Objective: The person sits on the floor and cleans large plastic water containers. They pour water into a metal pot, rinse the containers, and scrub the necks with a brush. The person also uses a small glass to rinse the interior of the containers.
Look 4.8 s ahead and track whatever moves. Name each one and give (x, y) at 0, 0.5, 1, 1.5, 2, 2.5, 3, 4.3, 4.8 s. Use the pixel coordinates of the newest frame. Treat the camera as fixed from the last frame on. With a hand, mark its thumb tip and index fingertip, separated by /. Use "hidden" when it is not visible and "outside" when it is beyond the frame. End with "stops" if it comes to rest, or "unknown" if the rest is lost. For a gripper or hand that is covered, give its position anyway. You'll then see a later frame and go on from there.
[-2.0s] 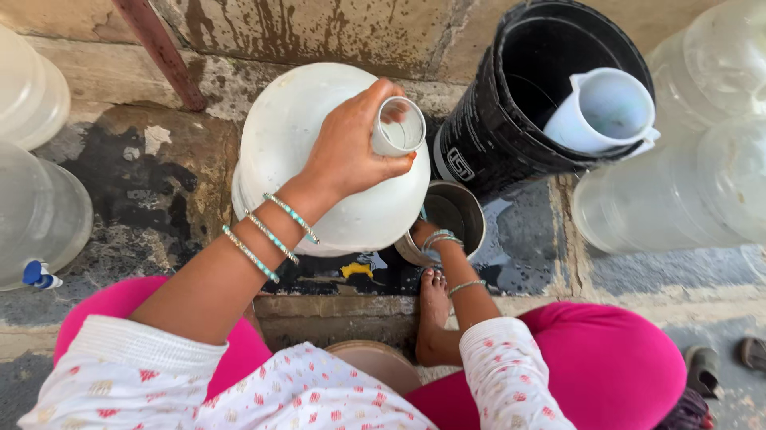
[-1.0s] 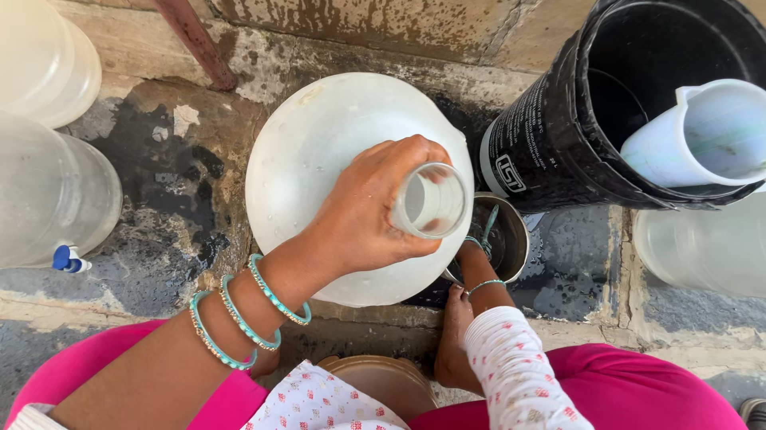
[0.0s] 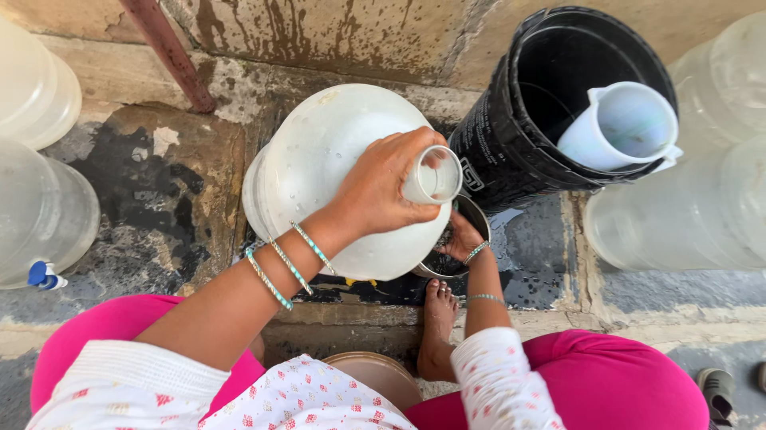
large translucent plastic water jug: (347, 185) (342, 188) (377, 196) (377, 199) (372, 199) (364, 197) (358, 178) (349, 176) (356, 181)
handful of dark gravel: (444, 238) (456, 233) (566, 209) (559, 196) (557, 192) (554, 196) hidden hidden hidden
left hand: (438, 206)/(443, 151) (438, 196)/(436, 146) (506, 221)/(518, 174) (520, 219)/(520, 183) (519, 226)/(519, 181) (489, 211)/(493, 162) (424, 184)/(420, 125) (405, 179)/(398, 120) (411, 172)/(402, 109)
right hand: (449, 210)/(431, 215) (471, 222)/(467, 219) (599, 200)/(598, 193) (602, 188)/(589, 172) (642, 200)/(569, 161) (597, 186)/(585, 182) (420, 212)/(427, 217) (410, 223)/(401, 229) (454, 212)/(443, 212)

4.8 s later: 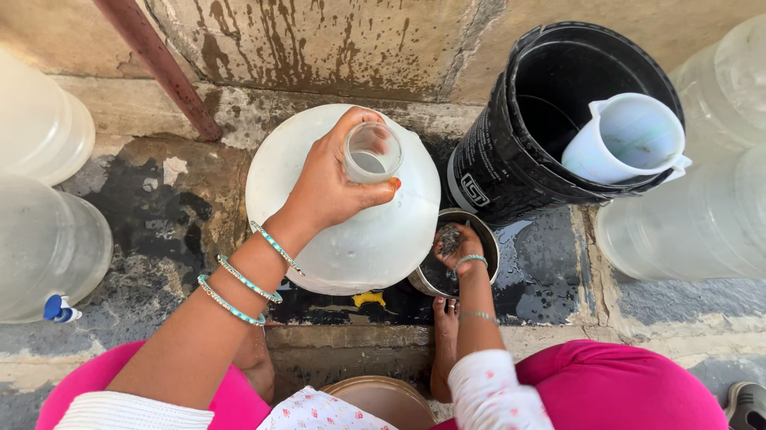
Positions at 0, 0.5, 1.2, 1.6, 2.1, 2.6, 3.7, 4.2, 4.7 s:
large translucent plastic water jug: (342, 201) (349, 206) (386, 228) (382, 232) (377, 227) (375, 229) (362, 215) (365, 198) (370, 212)
handful of dark gravel: (449, 239) (450, 244) (548, 187) (514, 156) (512, 150) (487, 148) hidden hidden hidden
left hand: (396, 189)/(383, 128) (408, 190)/(393, 132) (475, 204)/(467, 156) (473, 207)/(464, 156) (472, 213)/(464, 152) (469, 214)/(463, 147) (433, 193)/(422, 135) (411, 198)/(409, 144) (427, 224)/(429, 169)
right hand: (456, 222)/(445, 223) (462, 234)/(456, 227) (579, 169)/(574, 160) (555, 135)/(540, 132) (570, 130)/(523, 128) (568, 126)/(497, 117) (444, 227)/(445, 229) (426, 255)/(431, 262) (418, 230)/(428, 231)

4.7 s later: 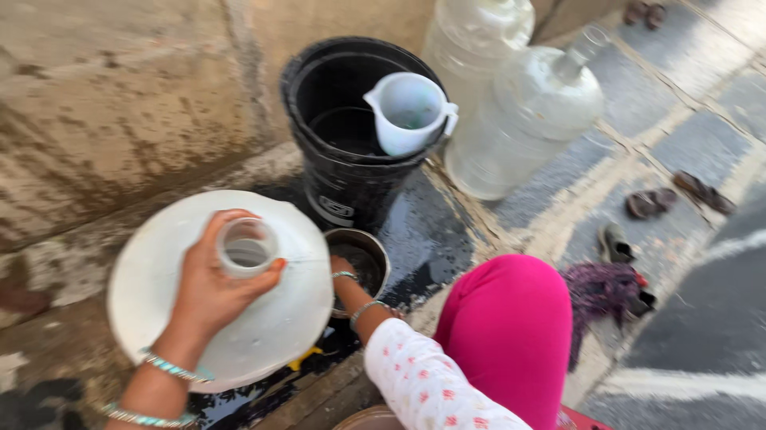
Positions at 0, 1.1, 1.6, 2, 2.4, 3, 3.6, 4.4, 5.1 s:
large translucent plastic water jug: (221, 290) (198, 326) (188, 343) (191, 341) (200, 328) (191, 314) (177, 324) (177, 318) (169, 326)
purple and teal toothbrush: hidden (184, 147) (154, 273) (179, 243) (191, 245) (180, 244) (136, 293) (161, 254) (200, 205)
left hand: (282, 267)/(254, 221) (238, 289)/(217, 249) (217, 290)/(207, 237) (223, 287)/(218, 252) (235, 270)/(149, 222) (247, 263)/(177, 202) (218, 299)/(210, 251) (224, 293)/(210, 249) (226, 287)/(207, 253)
right hand: (315, 260)/(326, 256) (195, 115)/(202, 84) (139, 266)/(180, 249) (157, 200)/(191, 210) (177, 229)/(206, 218) (166, 235)/(194, 228) (124, 264)/(139, 260) (157, 209)/(146, 213) (201, 129)/(215, 163)

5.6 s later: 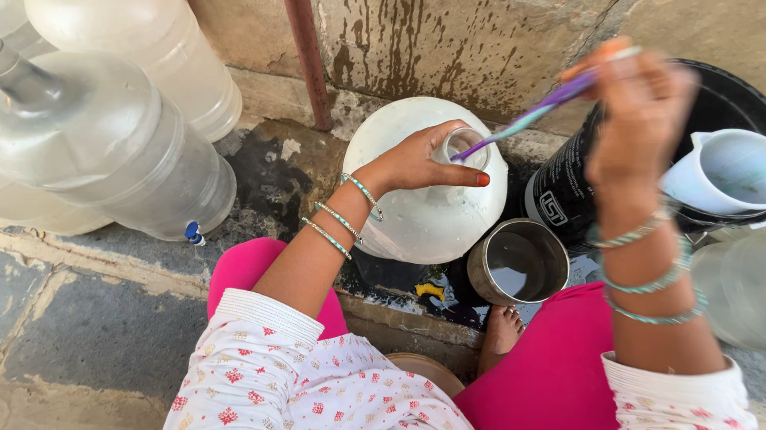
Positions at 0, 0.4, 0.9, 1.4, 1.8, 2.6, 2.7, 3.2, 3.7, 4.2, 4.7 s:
purple and teal toothbrush: (541, 110) (478, 133) (477, 133) (478, 134) (548, 109) (461, 159) (471, 154) (469, 159) (472, 163) (458, 145) (451, 154)
left hand: (481, 185)/(478, 150) (481, 183)/(478, 149) (483, 186)/(480, 151) (480, 187)/(481, 151) (483, 188)/(480, 155) (470, 204)/(486, 167) (467, 204)/(482, 169) (466, 208)/(489, 161) (475, 203)/(494, 153) (297, 41)/(213, 5) (463, 179)/(470, 126)
right hand: (601, 49)/(588, 79) (488, 110)/(483, 116) (491, 104)/(482, 121) (495, 103)/(493, 122) (606, 51)/(585, 83) (473, 118)/(476, 134) (487, 120)/(483, 130) (486, 118)/(480, 136) (487, 132)/(488, 144) (457, 139)/(460, 143) (456, 141)/(459, 142)

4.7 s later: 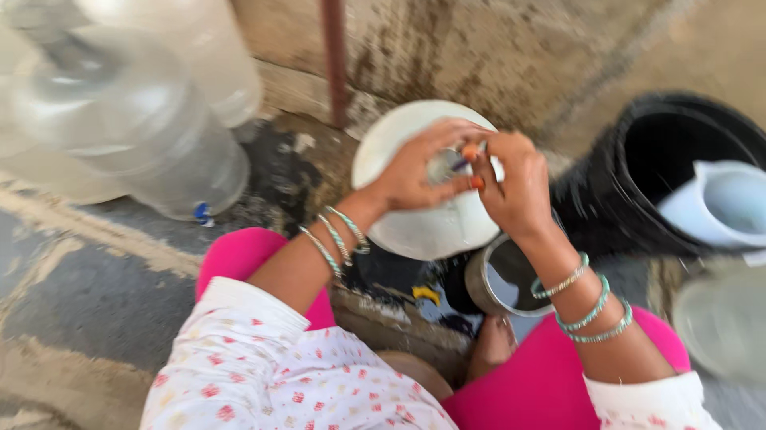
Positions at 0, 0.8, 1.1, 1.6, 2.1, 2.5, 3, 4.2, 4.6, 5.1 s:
large translucent plastic water jug: (427, 180) (423, 164) (425, 167) (425, 171) (448, 182) (419, 177) (433, 181) (441, 183) (439, 184) (441, 191)
purple and teal toothbrush: (464, 160) (466, 123) (465, 124) (481, 109) (490, 144) (521, 104) (474, 122) (480, 161) (545, 145) (469, 177)
left hand: (474, 186)/(486, 134) (462, 142)/(467, 143) (469, 140)/(472, 138) (480, 132)/(487, 131) (499, 138)/(507, 134) (499, 144)/(508, 133) (475, 139)/(485, 131) (479, 202)/(514, 151) (477, 205)/(507, 167) (469, 220)/(497, 177)
right hand: (471, 147)/(473, 149) (496, 282)/(501, 280) (509, 280)/(509, 274) (537, 266)/(545, 257) outside (299, 205)/(267, 154) (486, 158)/(493, 126) (492, 133)/(492, 139) (603, 98)/(580, 123) (478, 151)/(475, 149)

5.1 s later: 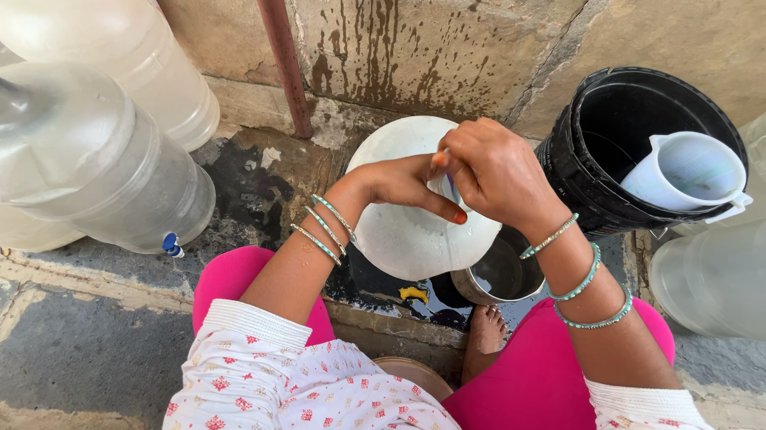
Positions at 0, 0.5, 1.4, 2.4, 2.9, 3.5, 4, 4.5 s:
purple and teal toothbrush: (451, 185) (472, 149) (463, 178) (458, 169) (463, 168) (466, 169) (478, 169) (507, 174)
left hand: (456, 224)/(476, 178) (469, 198)/(477, 155) (464, 227)/(475, 195) (460, 222)/(474, 163) (454, 215)/(466, 174) (449, 148)/(466, 150) (452, 159)/(466, 164) (450, 160)/(459, 169)
right hand: (456, 160)/(454, 158) (503, 119)/(485, 136) (457, 150)/(461, 165) (465, 142)/(462, 150) (476, 146)/(478, 148) (471, 146)/(470, 151) (493, 155)/(494, 157) (537, 148)/(536, 157)

